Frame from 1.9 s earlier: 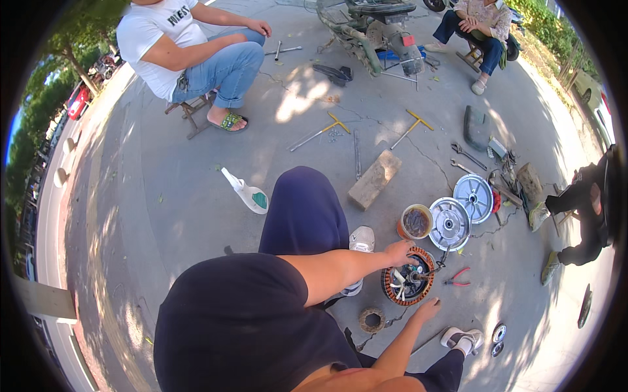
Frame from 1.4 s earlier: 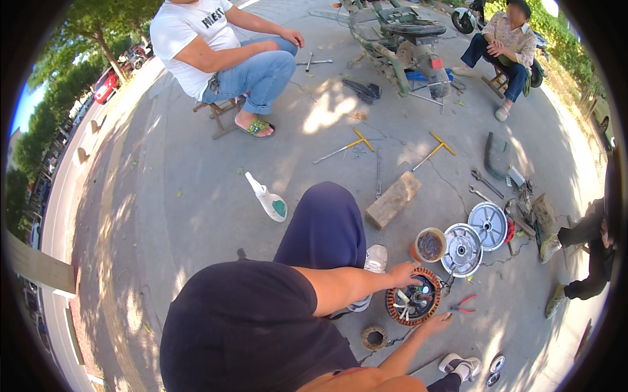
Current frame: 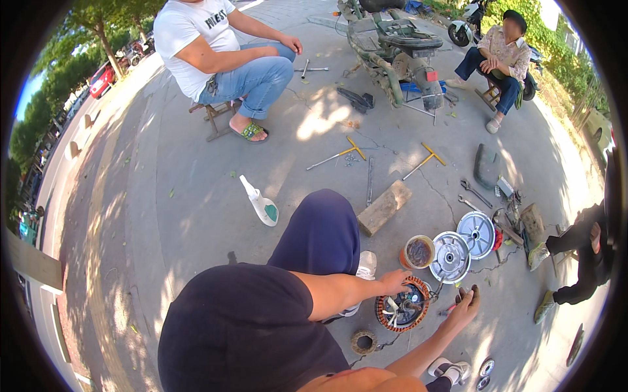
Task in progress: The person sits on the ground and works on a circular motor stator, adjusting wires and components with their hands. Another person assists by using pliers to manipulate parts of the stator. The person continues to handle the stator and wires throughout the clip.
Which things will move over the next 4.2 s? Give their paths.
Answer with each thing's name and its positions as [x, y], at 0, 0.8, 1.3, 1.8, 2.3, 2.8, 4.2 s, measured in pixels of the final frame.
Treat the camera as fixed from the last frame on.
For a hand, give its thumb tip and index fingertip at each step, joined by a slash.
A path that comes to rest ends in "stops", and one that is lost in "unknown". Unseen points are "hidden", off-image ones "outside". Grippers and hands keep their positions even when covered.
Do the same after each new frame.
right hand: [472, 292]/[476, 285] [458, 301]/[459, 295] [444, 270]/[460, 255] [494, 260]/[510, 245] [463, 299]/[468, 294] [457, 301]/[460, 297] [447, 309]/[449, 305]

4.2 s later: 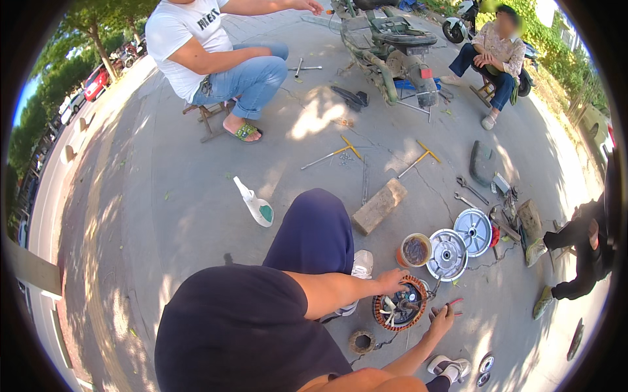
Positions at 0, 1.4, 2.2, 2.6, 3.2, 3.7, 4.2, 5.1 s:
right hand: [446, 307]/[447, 302] [424, 302]/[422, 297] [414, 301]/[425, 291] [418, 295]/[426, 288] [418, 297]/[430, 289] [421, 295]/[429, 290] [417, 299]/[428, 292] [430, 297]/[430, 289]

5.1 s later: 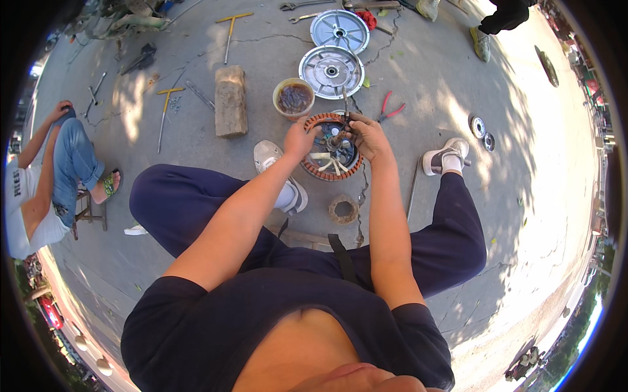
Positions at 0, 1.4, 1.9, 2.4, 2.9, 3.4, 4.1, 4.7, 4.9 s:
right hand: [350, 121]/[345, 113] [343, 124]/[342, 115] [340, 125]/[339, 114] [342, 131]/[343, 116] [332, 144]/[337, 131] [331, 150]/[344, 134] [329, 147]/[342, 132] [348, 144]/[367, 139] [342, 143]/[364, 140]

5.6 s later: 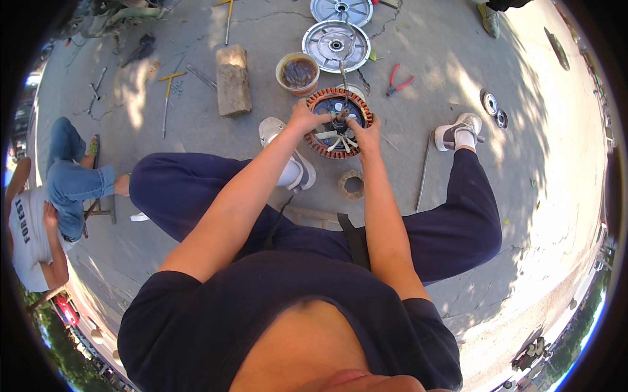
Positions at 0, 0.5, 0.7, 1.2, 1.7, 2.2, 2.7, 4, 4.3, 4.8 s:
left hand: [328, 117]/[310, 102] [331, 118]/[312, 105] [327, 118]/[309, 105] [328, 120]/[309, 105] [328, 123]/[309, 106] [330, 128]/[306, 100] [333, 133]/[305, 98] [331, 136]/[311, 99] [336, 131]/[313, 95] [336, 129]/[315, 95]

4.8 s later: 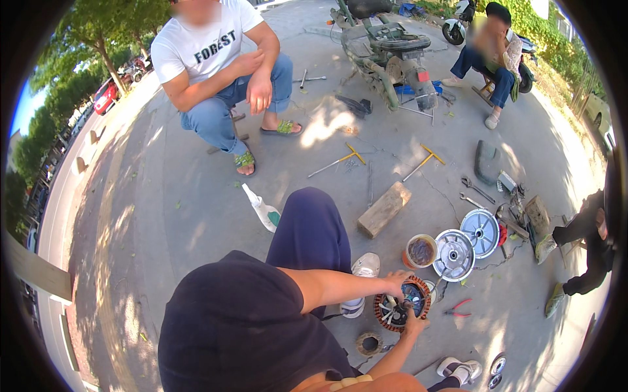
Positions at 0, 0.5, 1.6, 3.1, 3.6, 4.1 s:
left hand: [400, 303]/[411, 272] [396, 302]/[408, 270] [401, 296]/[401, 266] [404, 285]/[396, 273] stops
right hand: [408, 307]/[424, 315] [404, 308]/[422, 322] [400, 306]/[427, 313] [408, 309]/[420, 314] [412, 312]/[422, 315] [417, 319]/[430, 316]

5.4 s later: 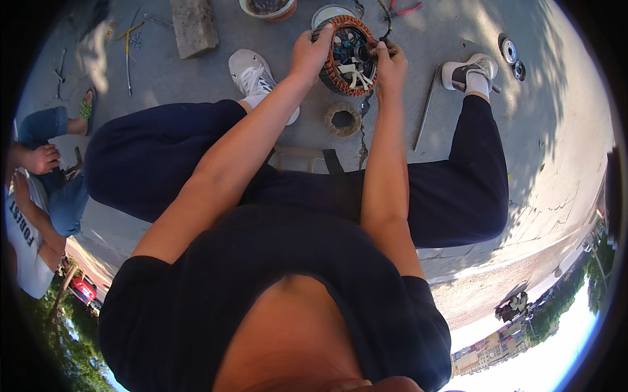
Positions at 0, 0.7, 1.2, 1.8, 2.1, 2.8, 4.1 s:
circular motor stator with copper windings: [349, 55] [367, 58] [362, 58] [366, 53] [369, 62] [365, 59] [365, 59]
left hand: [331, 25]/[326, 34] [338, 28]/[343, 34] [322, 29]/[332, 40] [332, 41]/[342, 51] [320, 36]/[332, 46] outside [296, 42]/[299, 40]
right hand: [380, 42]/[379, 40] [400, 42]/[394, 40] [421, 47]/[414, 44] [431, 66]/[433, 59] outside [468, 29]/[467, 18] [436, 34]/[433, 17]

